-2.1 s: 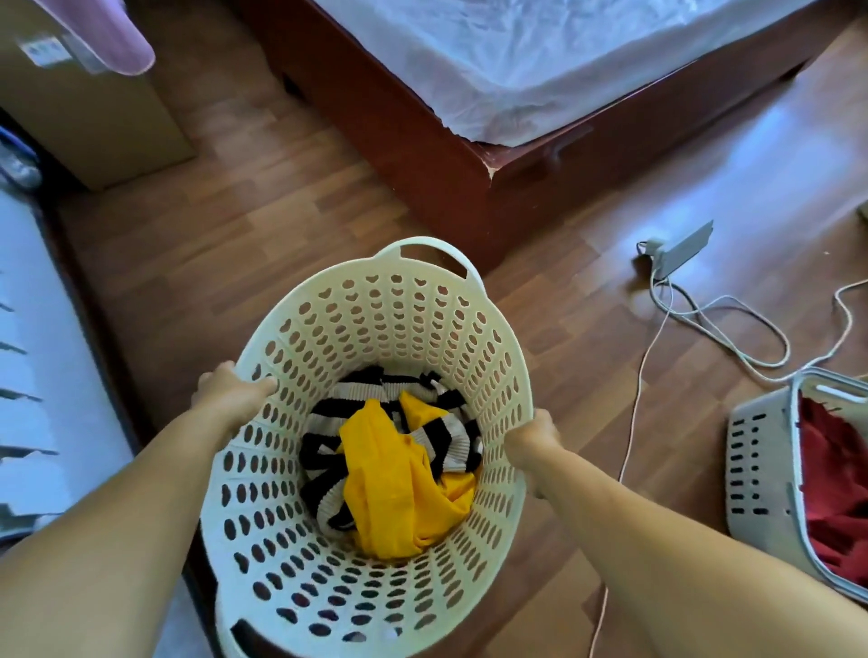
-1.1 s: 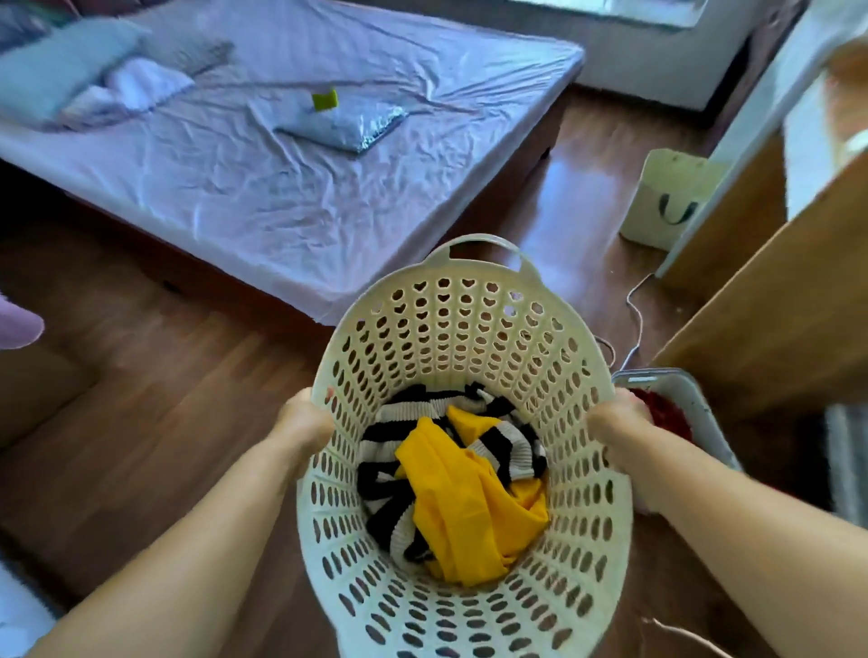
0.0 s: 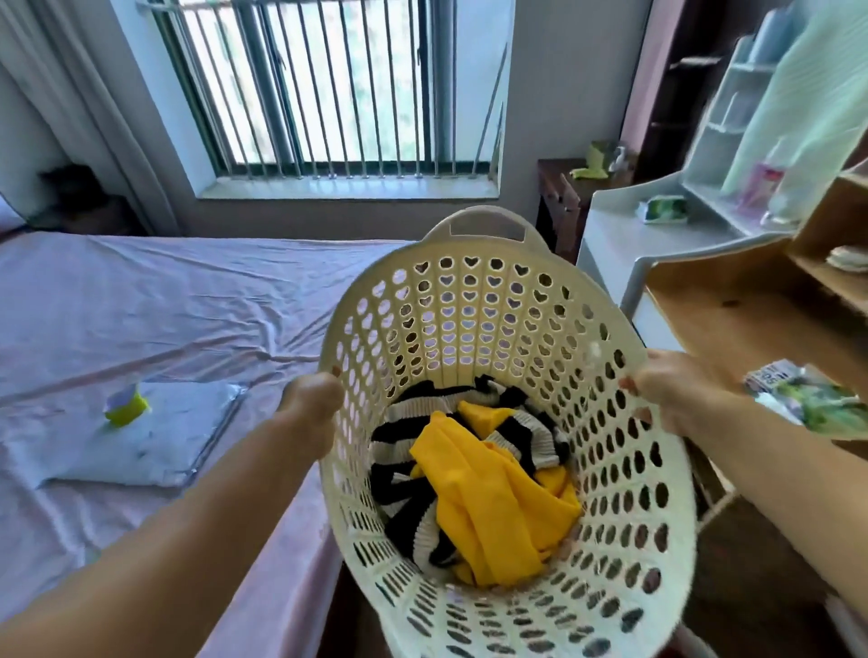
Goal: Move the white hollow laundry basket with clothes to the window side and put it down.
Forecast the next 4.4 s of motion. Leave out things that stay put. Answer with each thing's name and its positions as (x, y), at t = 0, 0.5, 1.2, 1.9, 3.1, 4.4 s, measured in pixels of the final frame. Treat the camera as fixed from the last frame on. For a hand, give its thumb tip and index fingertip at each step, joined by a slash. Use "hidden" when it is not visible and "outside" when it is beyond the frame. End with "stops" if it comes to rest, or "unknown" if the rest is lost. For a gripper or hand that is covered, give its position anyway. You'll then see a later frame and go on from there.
round white perforated laundry basket with clothes: (499, 454) (451, 296) (487, 208) (455, 167) (393, 132) (252, 137)
left hand: (338, 395)/(349, 381) (339, 251)/(351, 243) (422, 194)/(424, 193) (403, 151)/(407, 149) (355, 138)/(354, 143) (215, 150)/(211, 155)
right hand: (627, 378)/(612, 362) (555, 239)/(546, 233) (534, 189)/(531, 185) (496, 150)/(494, 145) (412, 122)/(410, 125) (258, 130)/(254, 130)

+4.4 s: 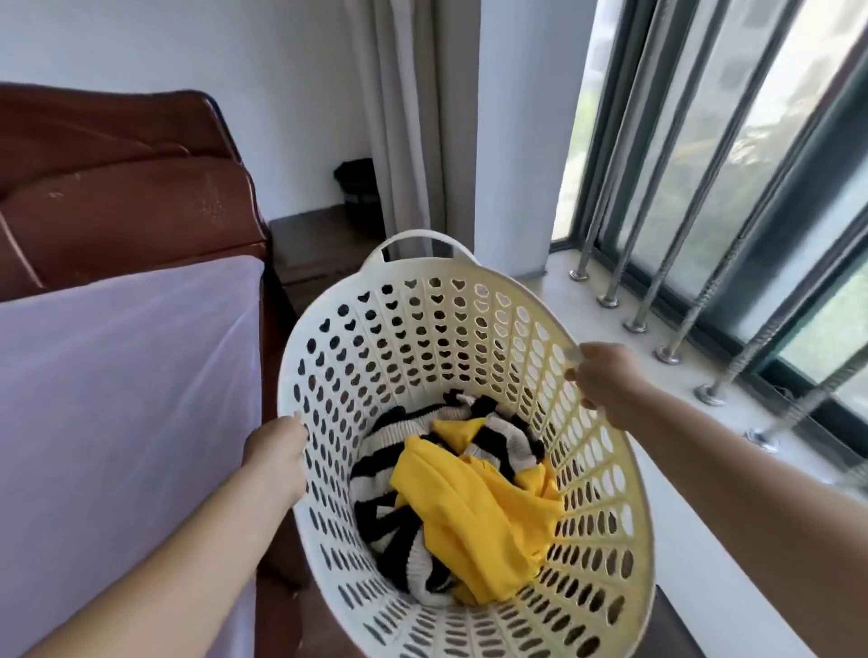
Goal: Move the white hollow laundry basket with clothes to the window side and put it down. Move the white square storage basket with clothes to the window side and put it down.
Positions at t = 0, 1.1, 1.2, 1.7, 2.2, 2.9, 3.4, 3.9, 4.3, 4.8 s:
round white perforated laundry basket with clothes: (464, 468) (399, 328) (399, 333) (405, 336) (406, 329) (397, 299) (397, 299) hidden hidden hidden
left hand: (295, 437)/(299, 427) (335, 330)/(335, 333) (340, 337)/(340, 337) (357, 346)/(361, 342) (361, 342)/(346, 339) (408, 225)/(412, 226) (488, 176)/(490, 175) outside unknown
right hand: (584, 372)/(567, 363) (456, 296)/(448, 293) (453, 305)/(444, 303) (453, 313)/(444, 309) (444, 317)/(453, 297) (431, 215)/(443, 213) (520, 164)/(522, 162) outside unknown

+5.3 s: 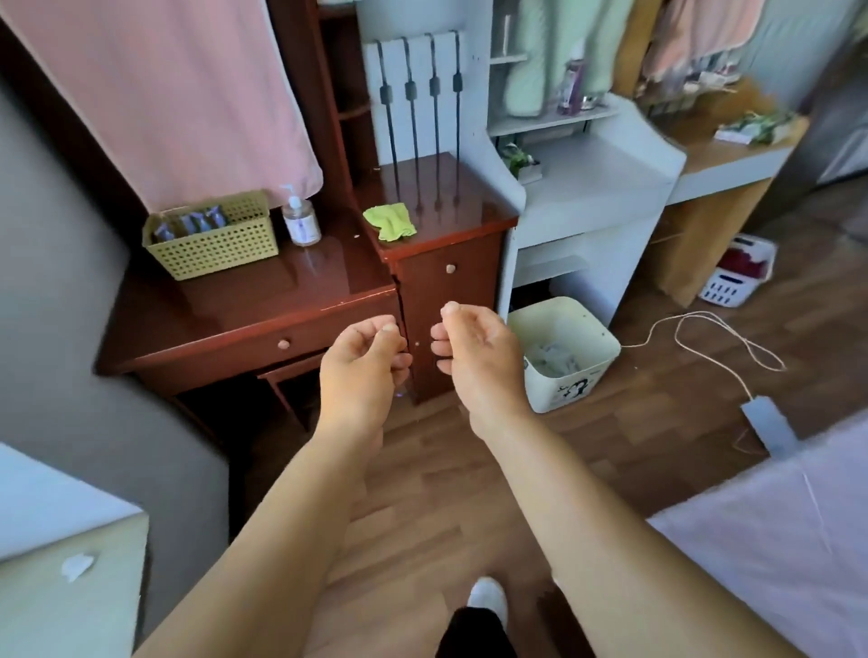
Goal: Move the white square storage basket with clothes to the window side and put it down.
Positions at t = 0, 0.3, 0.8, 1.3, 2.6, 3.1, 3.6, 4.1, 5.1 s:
white square storage bin with grey clothes: (563, 353) (563, 353) (563, 353) (563, 353) (563, 342) (581, 344) (561, 337) (471, 367) outside
left hand: (388, 323)/(396, 318) (460, 233)/(468, 231) (546, 199)/(554, 204) (564, 239)/(570, 238) (519, 351)/(517, 354) (526, 353)/(524, 358) (501, 360)/(500, 364) (412, 438)/(412, 440) outside
right hand: (447, 299)/(438, 313) (507, 221)/(499, 230) (561, 187)/(555, 191) (610, 215)/(607, 219) (594, 331)/(595, 327) (613, 322)/(613, 319) (594, 299)/(588, 296) (488, 293)/(480, 296) (137, 548)/(111, 571)

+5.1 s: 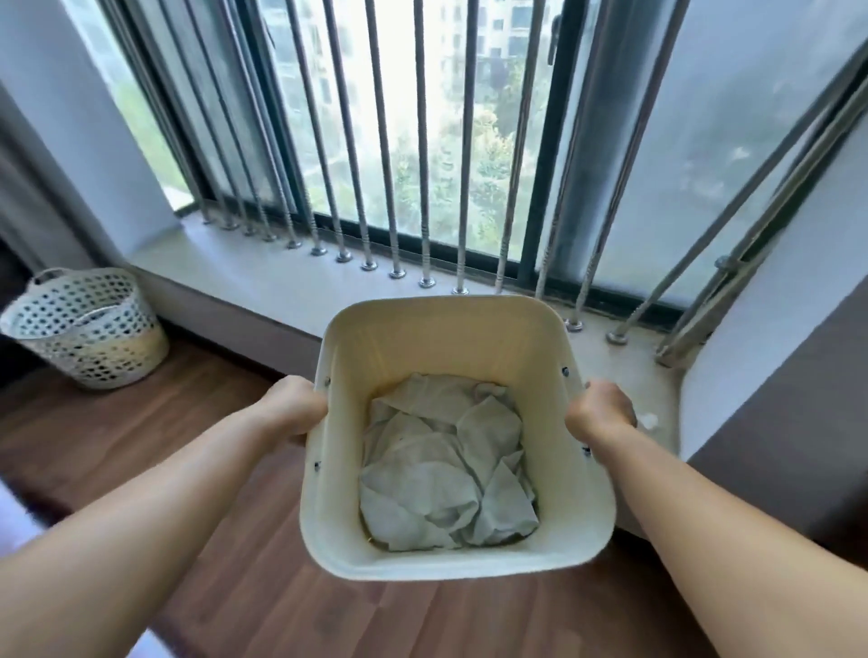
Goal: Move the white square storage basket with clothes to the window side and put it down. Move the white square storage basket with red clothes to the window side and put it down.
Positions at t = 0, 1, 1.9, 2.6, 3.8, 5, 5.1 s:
white square storage bin with grey clothes: (454, 441) (205, 322) (116, 320) (159, 359) (116, 300) hidden hidden
left hand: (332, 400)/(331, 422) (84, 357)/(94, 365) (26, 350)/(43, 352) (100, 382)/(111, 380) (86, 280)/(82, 284) (421, 147)/(420, 142) (470, 156)/(470, 151)
right hand: (585, 417)/(581, 404) (267, 268)/(262, 272) (157, 277)/(155, 283) (182, 327)/(189, 327) (115, 268)/(126, 265) (446, 149)/(459, 155) (494, 163)/(507, 169)

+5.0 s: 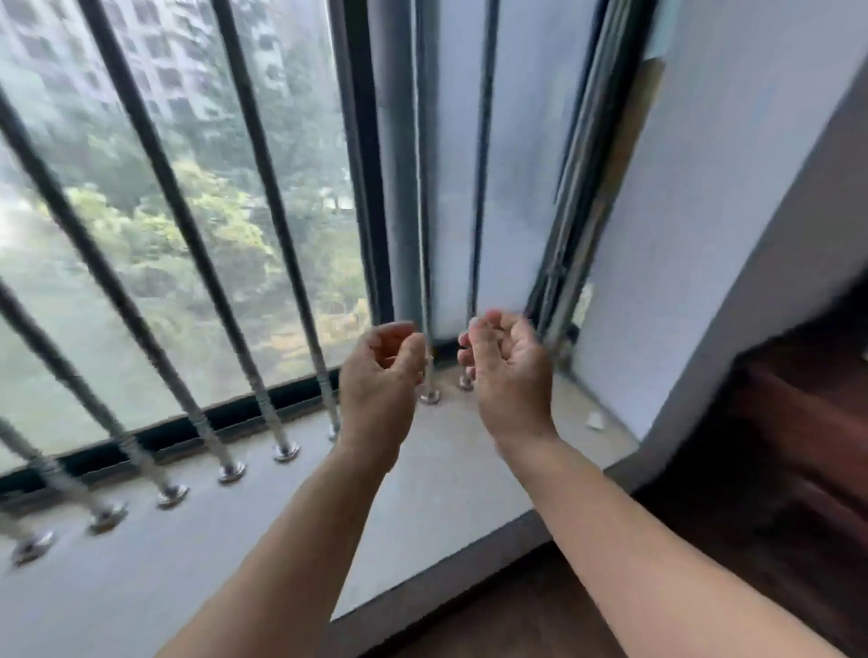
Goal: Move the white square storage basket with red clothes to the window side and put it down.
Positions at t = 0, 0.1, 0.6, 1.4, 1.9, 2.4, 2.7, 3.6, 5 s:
left hand: (419, 332)/(420, 327) (523, 314)/(527, 308) outside unknown
right hand: (473, 319)/(477, 315) (579, 310)/(579, 307) outside unknown

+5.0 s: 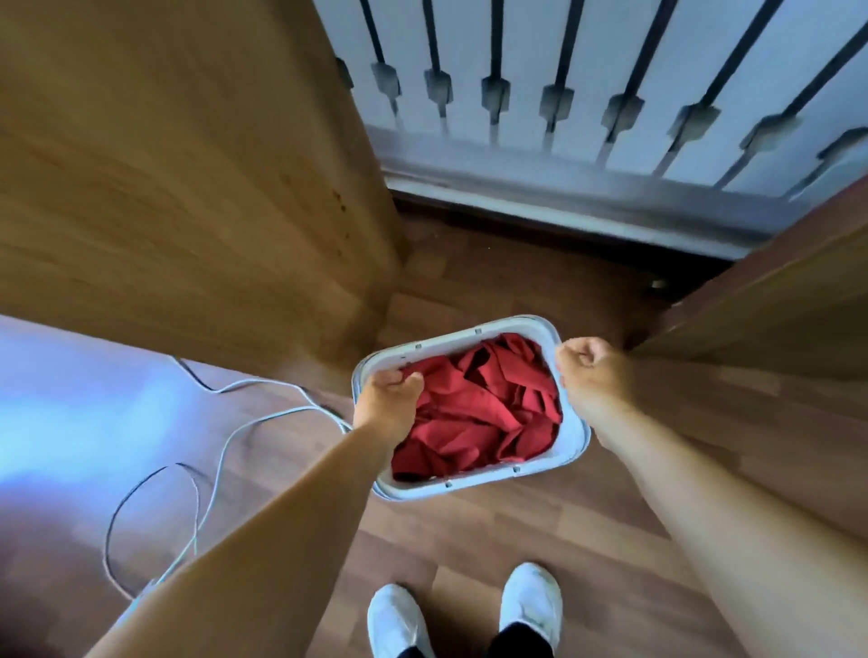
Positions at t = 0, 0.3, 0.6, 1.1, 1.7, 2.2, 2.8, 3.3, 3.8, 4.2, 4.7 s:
white rectangular basket with red clothes: (472, 407) (474, 408) (479, 410) (456, 443) outside hidden hidden outside outside outside outside
left hand: (417, 375)/(419, 402) (385, 398)/(353, 382) (383, 405)/(360, 400) (285, 435)/(261, 402) outside unknown
right hand: (557, 346)/(557, 351) (526, 370)/(559, 348) (534, 377)/(569, 358) (585, 374)/(606, 337) (139, 427)/(101, 355) unknown

